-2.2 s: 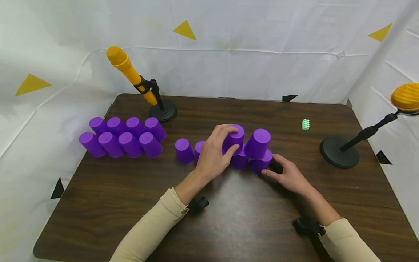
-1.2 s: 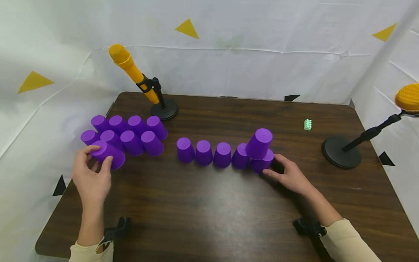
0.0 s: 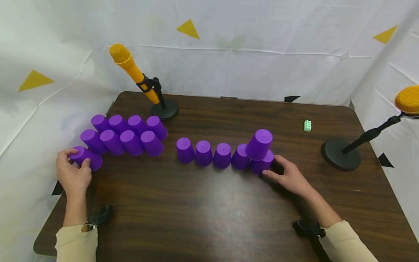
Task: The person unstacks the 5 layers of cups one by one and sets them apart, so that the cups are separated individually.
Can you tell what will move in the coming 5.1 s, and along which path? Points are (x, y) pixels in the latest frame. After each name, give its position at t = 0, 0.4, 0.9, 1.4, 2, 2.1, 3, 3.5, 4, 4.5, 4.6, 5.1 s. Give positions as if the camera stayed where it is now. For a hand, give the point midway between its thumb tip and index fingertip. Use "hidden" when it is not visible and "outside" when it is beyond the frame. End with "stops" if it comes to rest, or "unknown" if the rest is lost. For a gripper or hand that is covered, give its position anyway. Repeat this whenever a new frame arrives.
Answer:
purple plastic cup: (259, 144) (259, 144) (259, 144) (259, 144) (261, 143) (261, 144) (121, 153) (105, 158) (106, 158) (101, 158) stops
left hand: (89, 154) (83, 151) (165, 140) (248, 144) (265, 143) (263, 145) (126, 151) (111, 154) (110, 155) (107, 150) (118, 149) (184, 151)

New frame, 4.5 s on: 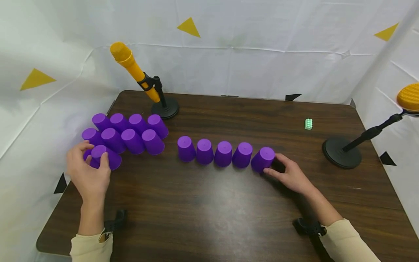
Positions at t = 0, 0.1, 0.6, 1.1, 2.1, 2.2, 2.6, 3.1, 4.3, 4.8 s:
purple plastic cup: (186, 148) (186, 148) (186, 148) (187, 149) (132, 157) (128, 157) stops
left hand: (108, 149) (119, 147) (185, 149) (191, 147) (137, 155) (133, 154) (131, 154) (130, 155) (208, 149) (208, 151)

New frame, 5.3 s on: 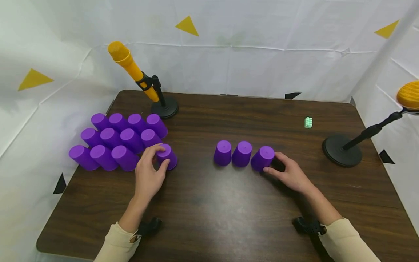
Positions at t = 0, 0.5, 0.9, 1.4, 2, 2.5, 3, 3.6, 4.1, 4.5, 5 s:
purple plastic cup: (167, 156) (145, 158) stops
purple plastic cup: (223, 153) (223, 153) (223, 153) (223, 153) (223, 153) (223, 153) (210, 150) (173, 140) stops
left hand: (171, 154) (149, 156) (148, 157) (145, 151) (211, 155) (227, 151) (213, 147) (177, 138) (175, 137) (180, 133) (232, 150)

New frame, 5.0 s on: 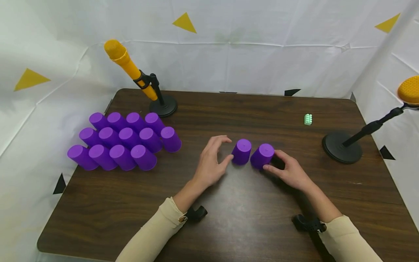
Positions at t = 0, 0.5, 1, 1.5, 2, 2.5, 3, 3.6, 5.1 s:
purple plastic cup: (241, 151) (242, 151) (231, 154) (178, 157) (169, 160) stops
purple plastic cup: (262, 156) (262, 156) (262, 156) (262, 156) (262, 156) (262, 156) (258, 155) (217, 137) (176, 123)
left hand: (232, 148) (248, 151) (234, 151) (183, 156) (171, 158) stops
right hand: (265, 159) (264, 158) (265, 159) (265, 159) (265, 159) (265, 159) (262, 157) (222, 139) (182, 126)

